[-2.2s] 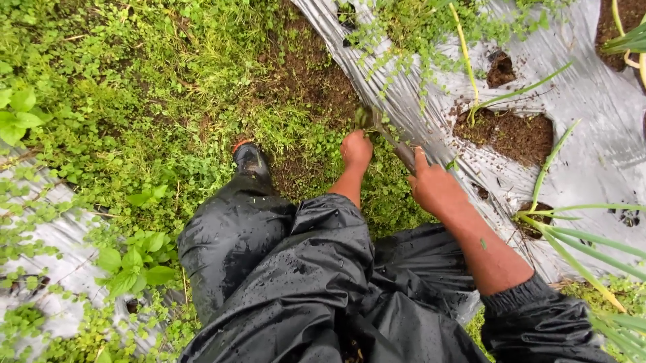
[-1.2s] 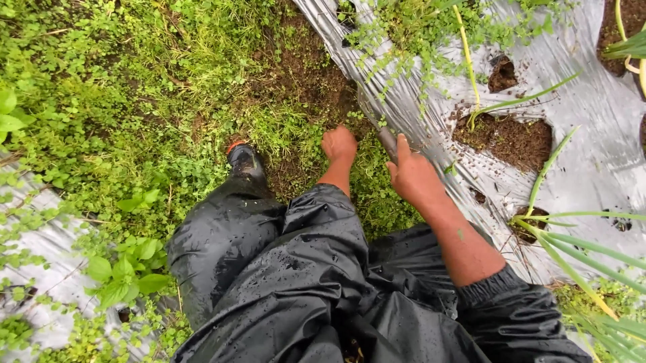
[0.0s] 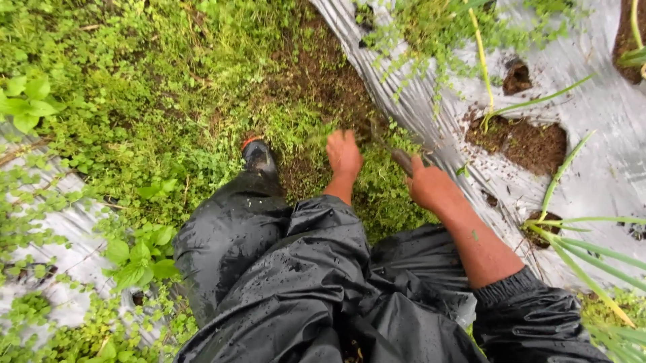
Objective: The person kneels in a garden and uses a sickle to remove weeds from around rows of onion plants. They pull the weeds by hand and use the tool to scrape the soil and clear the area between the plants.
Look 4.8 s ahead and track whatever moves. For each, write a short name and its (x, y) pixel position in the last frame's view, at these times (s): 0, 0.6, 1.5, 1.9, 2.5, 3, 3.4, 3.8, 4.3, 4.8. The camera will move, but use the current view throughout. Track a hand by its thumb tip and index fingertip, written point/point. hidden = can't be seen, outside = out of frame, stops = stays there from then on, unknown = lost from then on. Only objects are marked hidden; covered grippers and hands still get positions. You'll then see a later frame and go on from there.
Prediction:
small sickle with wooden handle: (392, 150) (390, 152) (385, 150) (384, 129) (372, 120) (364, 128) (361, 130) (365, 149) (439, 133) (456, 150)
left hand: (354, 150)/(350, 136) (358, 153)/(353, 152) (345, 158)/(344, 160) (343, 149)/(342, 137) (345, 131)/(331, 124) (339, 141)/(337, 141) (325, 143)/(325, 144) (312, 149)/(311, 149) (380, 124)/(375, 113) (402, 134)/(384, 126)
right hand: (404, 185)/(414, 164) (402, 183)/(411, 162) (405, 185)/(410, 169) (395, 166)/(405, 141) (383, 155)/(395, 132) (374, 159)/(385, 136) (373, 162)/(382, 141) (381, 182)/(387, 161) (449, 180)/(463, 149) (466, 194)/(480, 166)

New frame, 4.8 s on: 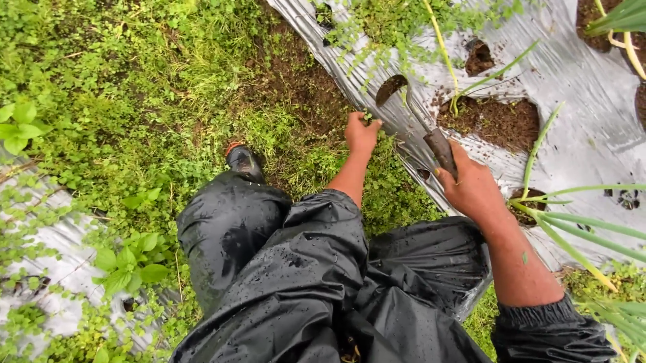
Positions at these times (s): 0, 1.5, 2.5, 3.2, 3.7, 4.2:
small sickle with wooden handle: (426, 129) (423, 136) (403, 145) (399, 152) (401, 150) (410, 165)
left hand: (381, 123)/(364, 118) (379, 134)/(366, 132) (368, 145)/(359, 131) (378, 147)/(374, 148) (375, 149)/(372, 148) (369, 164)/(363, 165)
right hand: (439, 171)/(451, 142) (435, 177)/(448, 149) (420, 182)/(429, 153) (417, 184)/(423, 156) (420, 185)/(427, 160) (432, 195)/(438, 177)

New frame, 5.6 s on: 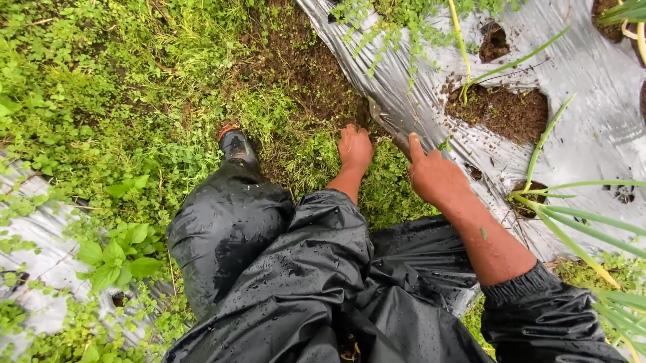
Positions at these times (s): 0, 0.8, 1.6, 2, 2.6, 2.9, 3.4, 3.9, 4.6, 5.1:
small sickle with wooden handle: (395, 136) (394, 157) (380, 140) (378, 148) (380, 134) (371, 131) (367, 139) (372, 136) (352, 123) (369, 148)
left hand: (364, 142)/(363, 138) (359, 148)/(356, 143) (355, 144)/(352, 137) (346, 151)/(348, 151) (353, 138)/(337, 135) (354, 147)/(348, 149) (345, 152)/(343, 156) (343, 154)/(332, 163) (338, 144)/(334, 147) (334, 153)/(332, 157)
right hand: (411, 165)/(414, 139) (409, 179)/(411, 159) (395, 170)/(398, 145) (400, 173)/(400, 154) (403, 162)/(402, 138) (389, 158)/(393, 134) (386, 166)/(385, 143) (395, 163)/(390, 141) (367, 151)/(371, 127) (392, 170)/(387, 148)

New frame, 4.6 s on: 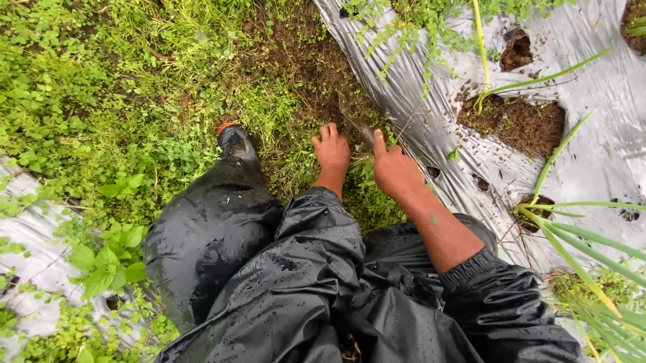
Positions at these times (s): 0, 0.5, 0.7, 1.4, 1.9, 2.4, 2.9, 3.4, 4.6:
small sickle with wooden handle: (361, 129) (378, 157) (398, 150) (449, 160) (439, 161) (431, 171) (429, 168) (435, 167) (420, 179)
left hand: (343, 143)/(338, 145) (339, 153)/(337, 157) (336, 157)/(335, 158) (405, 141)/(381, 130) (390, 144)/(384, 144) (390, 152)/(386, 150) (383, 157)/(379, 157) (377, 159)/(369, 152) (373, 173)/(371, 177)
right hand: (376, 160)/(382, 134) (401, 182)/(396, 157) (417, 189)/(417, 155) (463, 203)/(473, 169) (453, 202)/(460, 169) (452, 208)/(454, 177) (450, 208)/(451, 174) (458, 207)/(457, 174) (458, 201)/(432, 174)

